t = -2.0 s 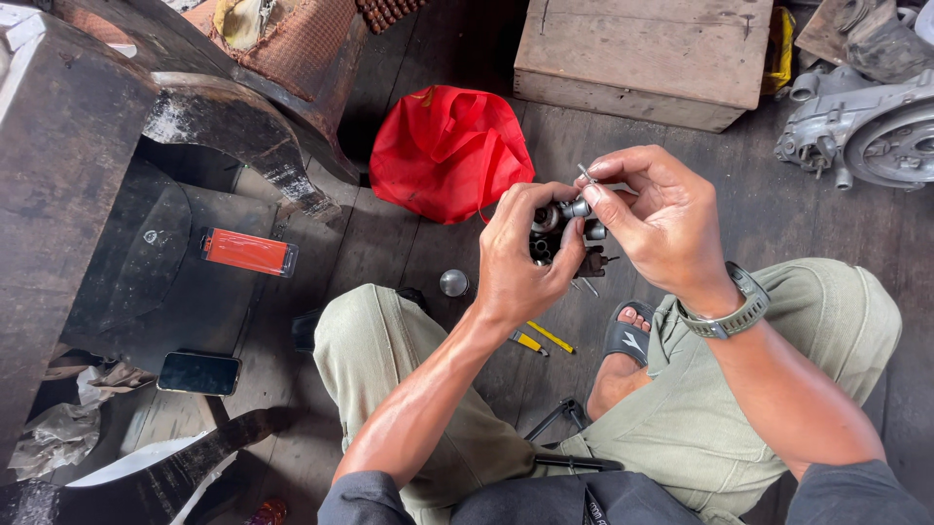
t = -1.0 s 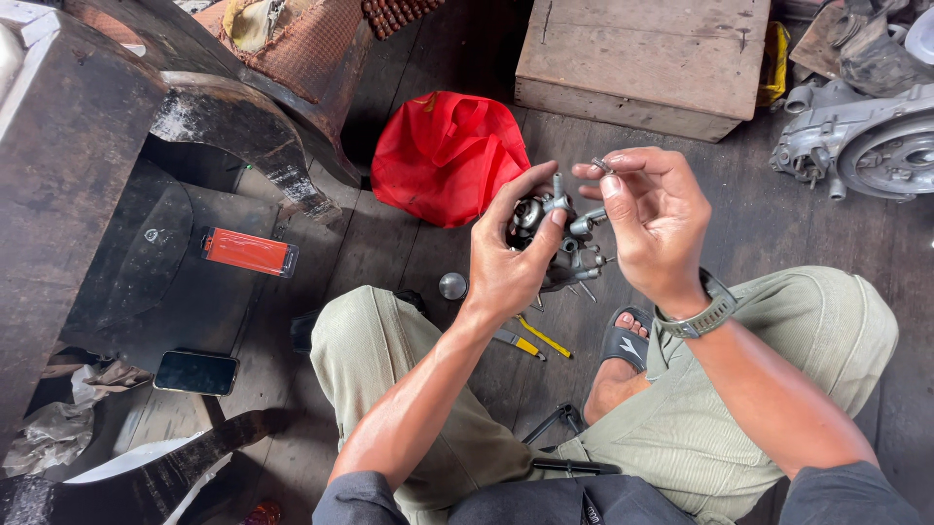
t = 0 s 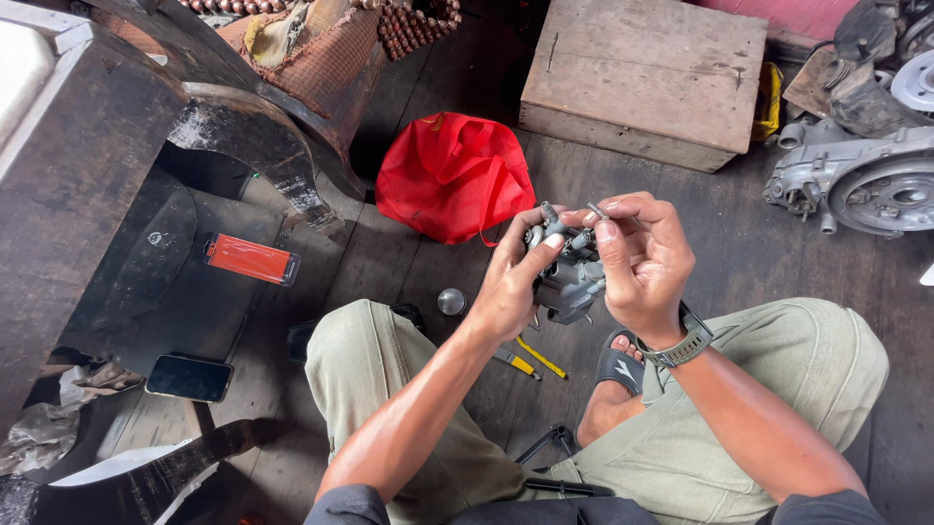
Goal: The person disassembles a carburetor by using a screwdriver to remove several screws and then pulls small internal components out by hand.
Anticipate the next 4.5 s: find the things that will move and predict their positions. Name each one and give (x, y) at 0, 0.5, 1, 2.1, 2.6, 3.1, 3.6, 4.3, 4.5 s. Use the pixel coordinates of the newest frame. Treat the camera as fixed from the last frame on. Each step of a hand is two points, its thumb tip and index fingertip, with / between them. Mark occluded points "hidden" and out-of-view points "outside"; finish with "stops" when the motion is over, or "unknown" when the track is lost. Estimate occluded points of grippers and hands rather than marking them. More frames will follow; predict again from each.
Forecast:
gray metal carburetor: (568, 268) (563, 262) (558, 260) (559, 258) (561, 263) (560, 264) (560, 269) (551, 278) (555, 279)
small metal screw: (598, 213) (596, 217) (585, 221) (576, 231) (577, 239) (577, 241) (578, 245) (567, 254) (569, 253)
left hand: (554, 237)/(555, 208) (561, 235)/(559, 215) (560, 243)/(558, 222) (560, 246)/(562, 224) (562, 250)/(564, 230) (560, 251)/(562, 233) (561, 256)/(562, 238) (551, 263)/(552, 243) (555, 265)/(556, 242)
right hand: (606, 223)/(609, 217) (603, 227)/(607, 219) (598, 229)/(604, 217) (579, 236)/(581, 223) (578, 236)/(583, 232) (576, 245)/(578, 241) (576, 251)/(579, 242) (573, 251)/(575, 247) (572, 258)/(573, 251)

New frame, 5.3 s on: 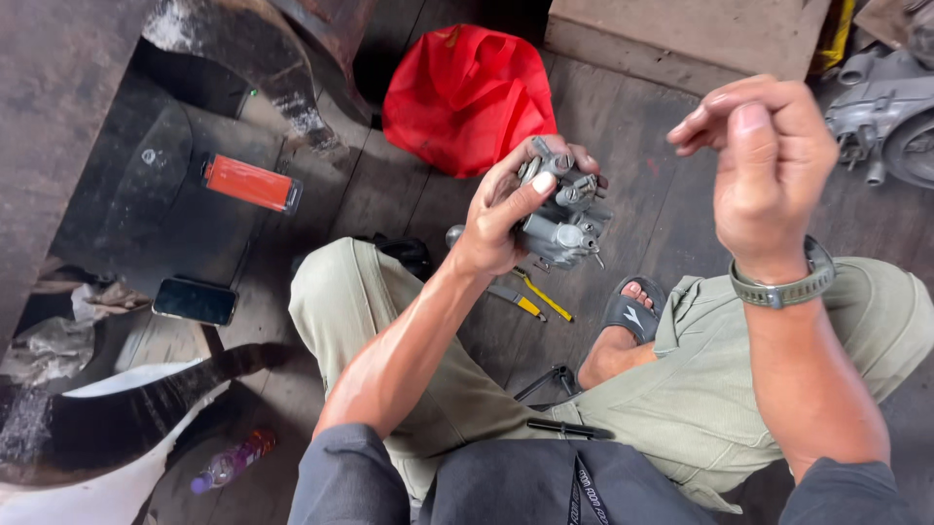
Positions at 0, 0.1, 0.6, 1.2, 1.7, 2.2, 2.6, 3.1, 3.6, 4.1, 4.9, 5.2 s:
gray metal carburetor: (560, 209) (554, 207) (558, 212) (569, 209) (571, 210) (573, 212) (546, 199) (509, 207) (510, 209) (529, 218) (550, 226) (556, 231)
small metal screw: (562, 162) (553, 161) (577, 175) (599, 181) (599, 180) (601, 183) hidden hidden hidden (535, 174) (559, 185) (564, 189)
yellow and gray handled screwdriver: (603, 258) (603, 258) (603, 258) (603, 258) (603, 258) (603, 258) (603, 258) (583, 229) (580, 185) hidden (688, 126) (694, 132)
left hand: (551, 179)/(568, 169) (542, 182)/(561, 163) (559, 187)/(568, 166) (578, 192)/(577, 175) (579, 194)/(584, 171) (584, 194)/(587, 171) (547, 180)/(544, 160) (503, 185)/(497, 172) (505, 183)/(508, 164) (523, 195)/(527, 173) (545, 200)/(553, 180) (552, 206)/(559, 189)
right hand: (748, 107)/(721, 111) (751, 108)/(726, 112) (671, 151)/(658, 143) (604, 188)/(604, 167) (596, 190)/(603, 173) (593, 188)/(601, 179) (643, 125)/(654, 156) (590, 247)/(597, 245) (582, 216)/(591, 213) (650, 91)/(652, 80) (620, 166)/(629, 156) (605, 166)/(635, 161)

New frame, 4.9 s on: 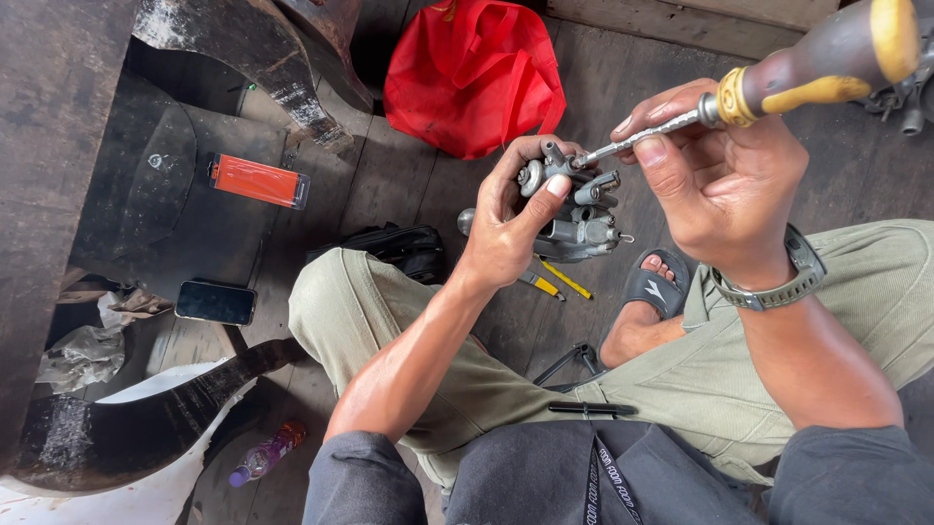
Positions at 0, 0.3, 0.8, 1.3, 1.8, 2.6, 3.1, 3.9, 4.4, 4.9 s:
gray metal carburetor: (571, 206) (576, 211) (593, 220) stops
small metal screw: (578, 162) (583, 166) (593, 172) stops
yellow and gray handled screwdriver: (766, 90) (770, 97) (758, 82) (740, 83) (690, 94) (692, 116) (702, 111) (701, 109) (695, 117) (673, 103)
left hand: (564, 179)/(571, 157) (572, 184)/(578, 166) (582, 189)/(589, 170) stops
right hand: (645, 137)/(654, 125) (628, 138)/(662, 130) (631, 138)/(647, 129) (634, 138)/(645, 124) (651, 129)/(643, 113) (636, 128)/(646, 116) (627, 129)/(643, 128) (622, 128)/(647, 135) (624, 132)/(645, 127) (664, 116)/(670, 101)

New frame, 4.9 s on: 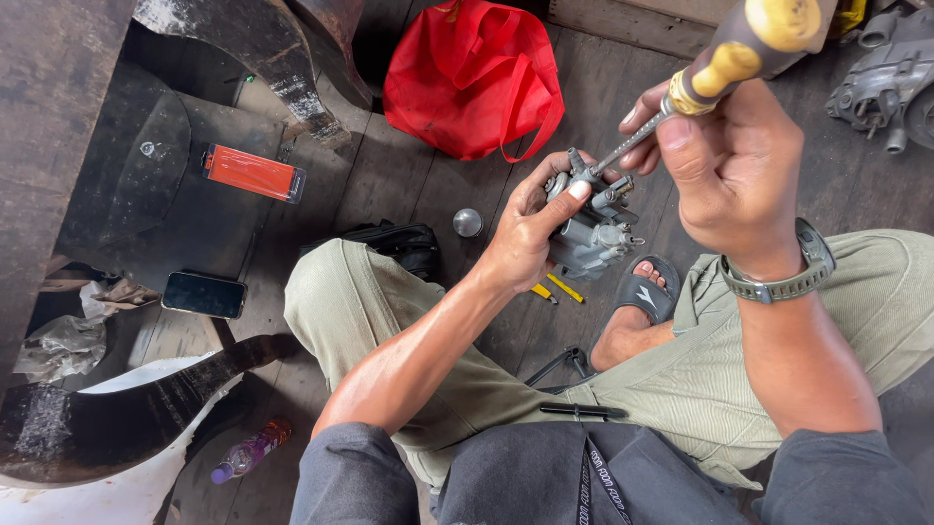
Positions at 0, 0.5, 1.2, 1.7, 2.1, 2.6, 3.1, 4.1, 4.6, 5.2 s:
gray metal carburetor: (593, 220) (592, 219) (590, 217) (587, 215) (586, 214) (535, 228) (580, 208) stops
yellow and gray handled screwdriver: (706, 83) (708, 96) (729, 94) (725, 94) (723, 98) (625, 102) (741, 78) (710, 77) (724, 64) (710, 80)
left hand: (587, 186)/(594, 174) (586, 186)/(594, 170) (585, 186)/(591, 168) (585, 185)/(588, 169) (583, 182)/(588, 168) (527, 196)/(530, 176) (578, 173)/(581, 152) (575, 168)/(579, 156) (580, 166)/(582, 150) (567, 149)/(579, 149)
right hand: (668, 119)/(673, 105) (652, 126)/(673, 112) (678, 126)/(678, 78) (687, 121)/(717, 100) (683, 127)/(691, 83) (602, 116)/(597, 108) (722, 99)/(713, 41) (687, 87)/(691, 79) (703, 74)/(702, 63) (682, 93)/(685, 77)

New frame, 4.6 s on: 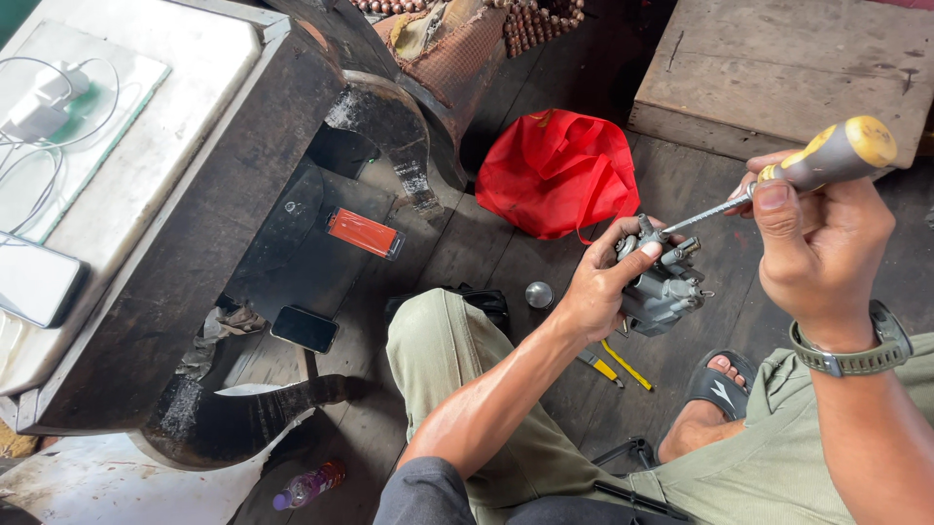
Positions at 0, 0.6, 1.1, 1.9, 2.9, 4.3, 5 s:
yellow and gray handled screwdriver: (788, 175) (776, 186) (770, 194) (775, 207) (784, 209) (780, 212) (785, 218)
left hand: (657, 248)/(660, 235) (647, 233)/(657, 234) (642, 241)/(653, 237) (656, 258)/(659, 246) (661, 262)/(666, 250) stops
right hand: (769, 181)/(769, 173) (751, 195)/(754, 183) (743, 203)/(749, 194) (748, 216)/(755, 212) (756, 212)/(751, 220) (754, 224)/(734, 211) (757, 224)/(749, 215)

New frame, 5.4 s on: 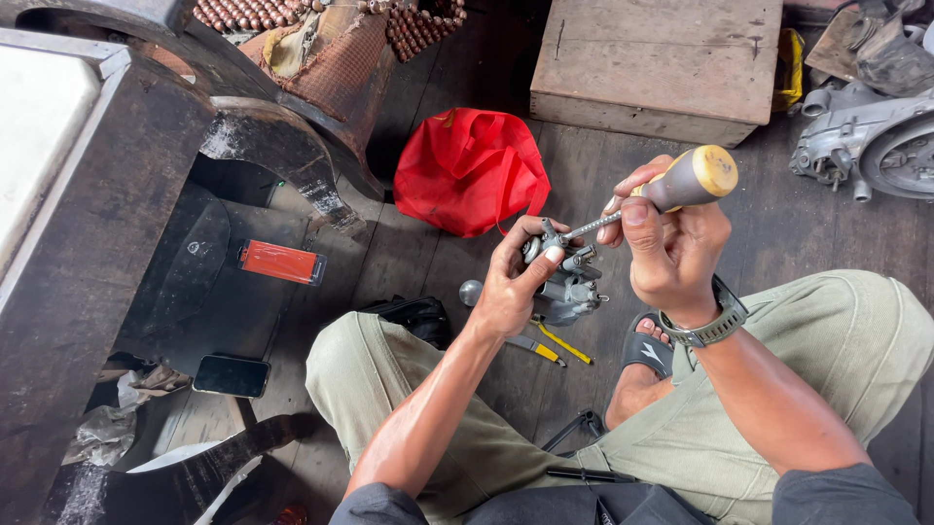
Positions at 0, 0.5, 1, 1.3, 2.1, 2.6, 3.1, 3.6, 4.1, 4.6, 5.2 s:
gray metal carburetor: (562, 279) (561, 277) (563, 282) (562, 284) (558, 287) (569, 301) (575, 296) (586, 308) (589, 310) (578, 302) (589, 306)
yellow and gray handled screwdriver: (657, 194) (648, 196) (655, 199) (658, 202) (643, 195) (664, 211) (652, 198) (682, 227) (694, 227) (686, 227) (698, 224)
left hand: (561, 251)/(565, 229) (557, 250)/(554, 224) (558, 257)/(557, 229) (558, 257)/(556, 231) (556, 265)/(563, 240) (570, 269)/(579, 248) (574, 268)/(584, 242) (589, 278)/(601, 258) (593, 280)/(604, 262) (579, 274)/(590, 253) (592, 276)/(601, 259)
right hand: (631, 200)/(628, 191) (622, 203)/(620, 196) (629, 206)/(623, 201) (635, 207)/(626, 203) (616, 203)/(629, 164) (650, 184)/(653, 191) (661, 190)/(687, 147) (696, 187)/(715, 185) (709, 182)/(725, 185) (706, 185)/(720, 180) (733, 174)/(735, 174)

